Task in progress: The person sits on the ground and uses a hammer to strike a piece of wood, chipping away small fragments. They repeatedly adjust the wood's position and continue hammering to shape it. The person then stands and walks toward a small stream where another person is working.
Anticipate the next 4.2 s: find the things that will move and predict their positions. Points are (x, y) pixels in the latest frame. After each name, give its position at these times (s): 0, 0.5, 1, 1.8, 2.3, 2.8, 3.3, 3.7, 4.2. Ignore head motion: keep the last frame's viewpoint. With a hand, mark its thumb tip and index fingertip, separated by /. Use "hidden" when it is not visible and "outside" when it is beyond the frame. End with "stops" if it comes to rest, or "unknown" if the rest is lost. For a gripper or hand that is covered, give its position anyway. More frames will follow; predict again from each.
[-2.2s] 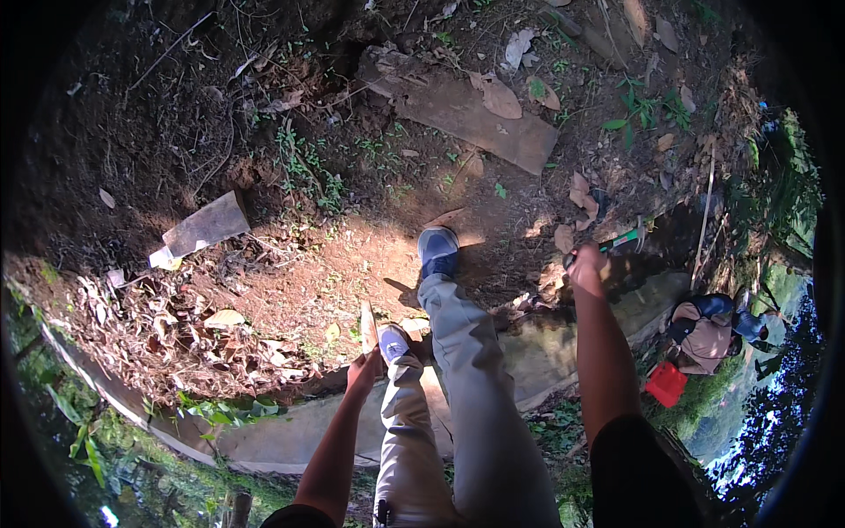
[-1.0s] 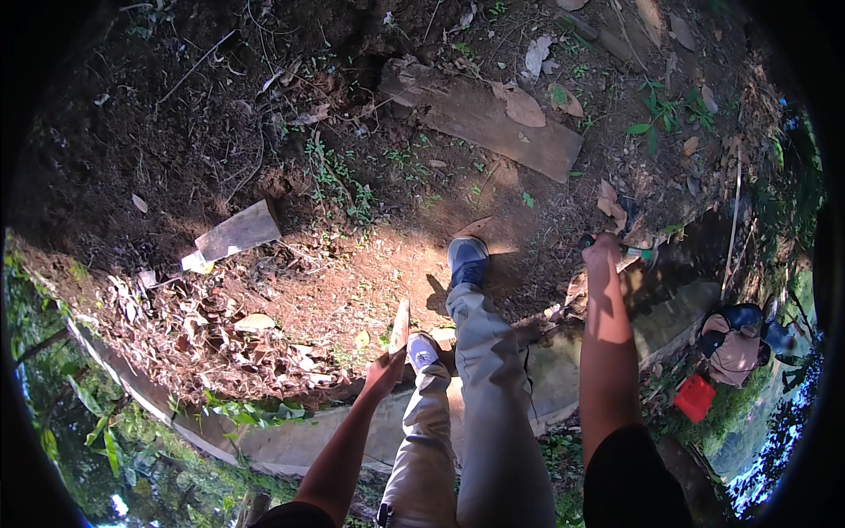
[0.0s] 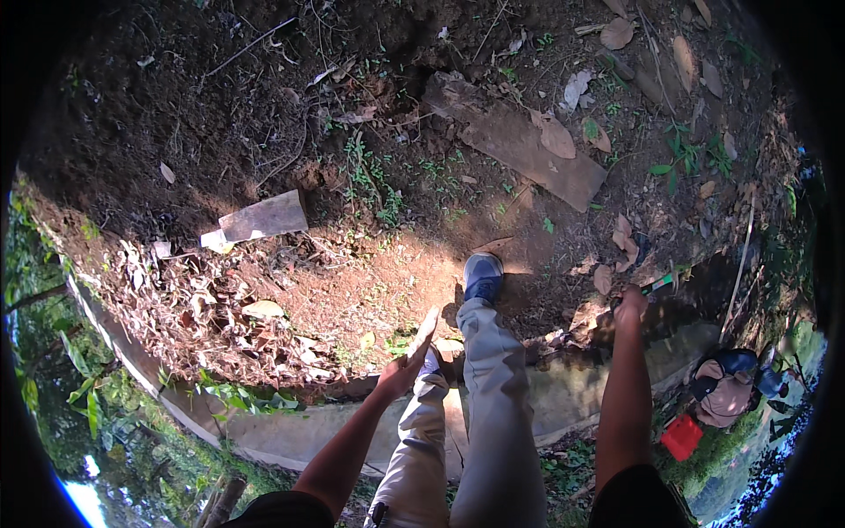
green-handled claw hammer: (655, 285) (639, 289) (603, 255) (652, 333) (646, 291) (638, 268) (600, 257) (581, 228) (579, 319)
pointed wooden stake: (421, 339) (415, 341) (421, 351) (407, 345) (418, 352) (412, 351) (418, 351) (411, 341) (415, 309)
left hand: (422, 358)/(412, 364) (413, 368)/(406, 370) (415, 374)/(407, 383) (405, 373)/(396, 380) (414, 381)/(405, 387) (407, 381)/(398, 384) (412, 381)/(407, 386) (410, 369)/(402, 375) (408, 340)/(406, 343)
right hand: (624, 276)/(625, 275) (621, 293)/(617, 292) (584, 279)/(588, 277) (625, 298)/(621, 300) (619, 285)/(618, 289) (615, 275)/(616, 276) (583, 275)/(587, 272) (574, 252)/(583, 250) (559, 336)/(565, 335)

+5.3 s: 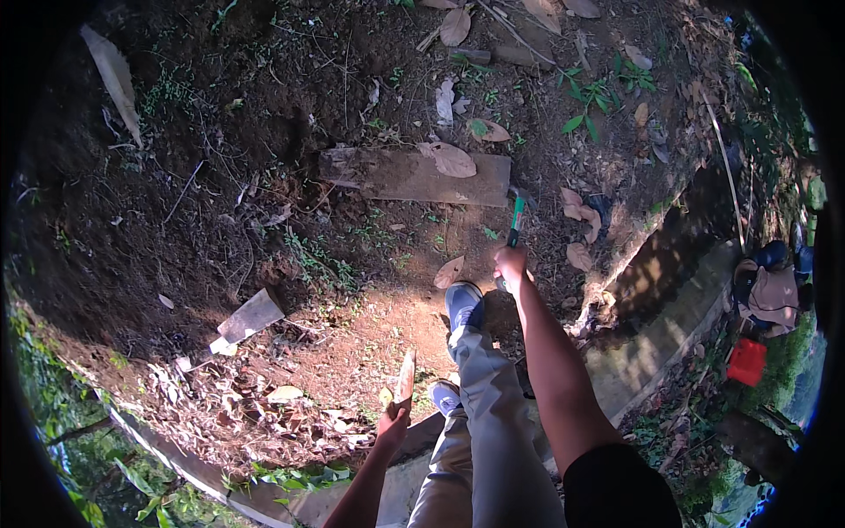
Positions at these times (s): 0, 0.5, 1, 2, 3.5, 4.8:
green-handled claw hammer: (515, 224) (617, 257) (597, 265) (520, 309) (534, 214) (646, 389)
pointed wooden stake: (404, 381) (392, 390) (403, 382) (397, 377) (398, 395) (341, 435)
left hand: (403, 405)/(403, 404) (394, 419)/(395, 424) (410, 409)/(405, 419) (406, 404)/(402, 416) (407, 418)/(404, 428) (350, 454)/(349, 454)
right hand: (509, 249)/(510, 246) (584, 241)/(583, 244) (578, 271)/(584, 274) (511, 289)/(518, 294) (530, 245)/(533, 239) (624, 388)/(630, 399)

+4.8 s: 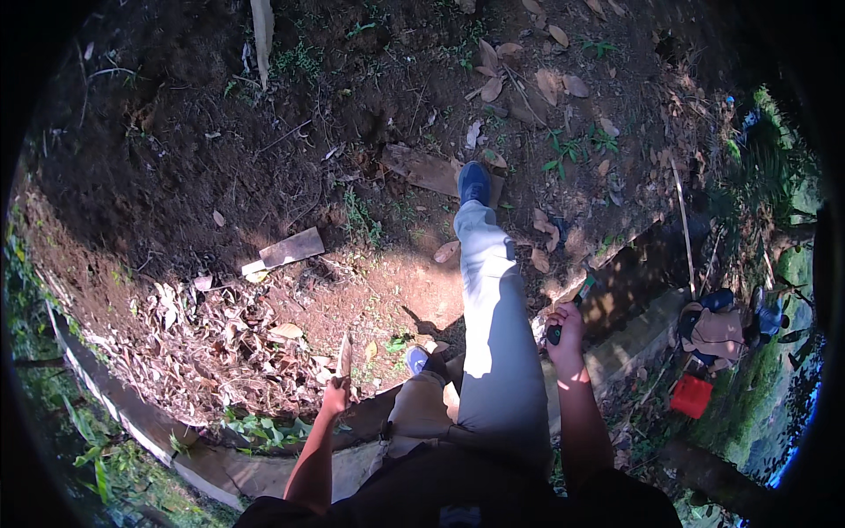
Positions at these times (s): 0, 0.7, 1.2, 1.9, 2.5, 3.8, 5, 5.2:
green-handled claw hammer: (576, 301) (572, 297) (555, 315) (540, 323) (478, 294) (462, 274) (444, 282) (444, 282)
pointed wooden stake: (343, 359) (356, 357) (342, 364) (351, 350) (416, 250) (430, 196) (426, 199) (424, 200)
left hand: (348, 377)/(345, 379) (357, 376)/(354, 382) (345, 383)/(344, 389) (352, 376)/(351, 379) (411, 255)/(403, 248) (433, 201)/(431, 191) (425, 203)/(424, 193) (424, 205)/(423, 195)
right hand: (562, 300)/(566, 307) (553, 297)/(559, 307) (534, 323)/(537, 331) (519, 334)/(523, 333) (458, 301)/(461, 304) (443, 281)/(449, 284) (426, 290)/(431, 292) (426, 291)/(431, 293)

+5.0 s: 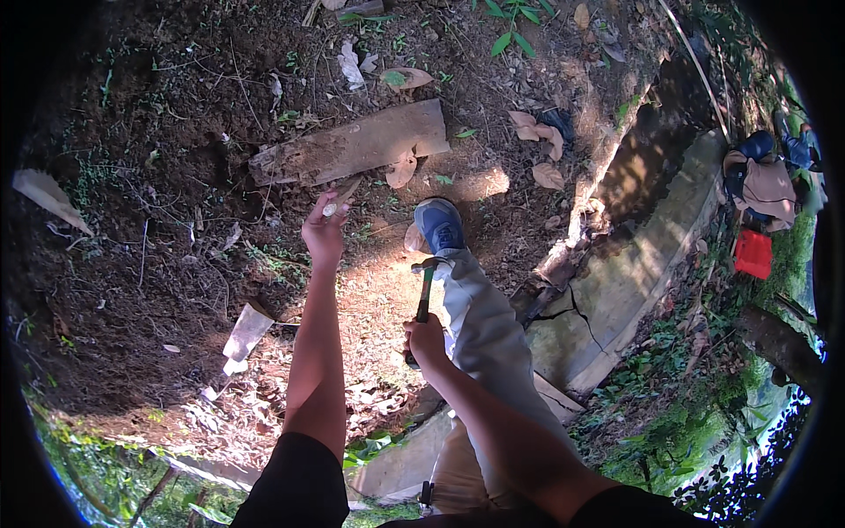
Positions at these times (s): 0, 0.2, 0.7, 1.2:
green-handled claw hammer: (424, 298) (424, 300) (454, 227) (474, 220)
left hand: (344, 205)/(335, 190) (344, 208)/(336, 195) (354, 189)/(343, 176) (343, 207)/(335, 193)
right hand: (405, 323)/(413, 322) (405, 324)/(413, 324) (442, 274)/(453, 269) (463, 269)/(475, 264)

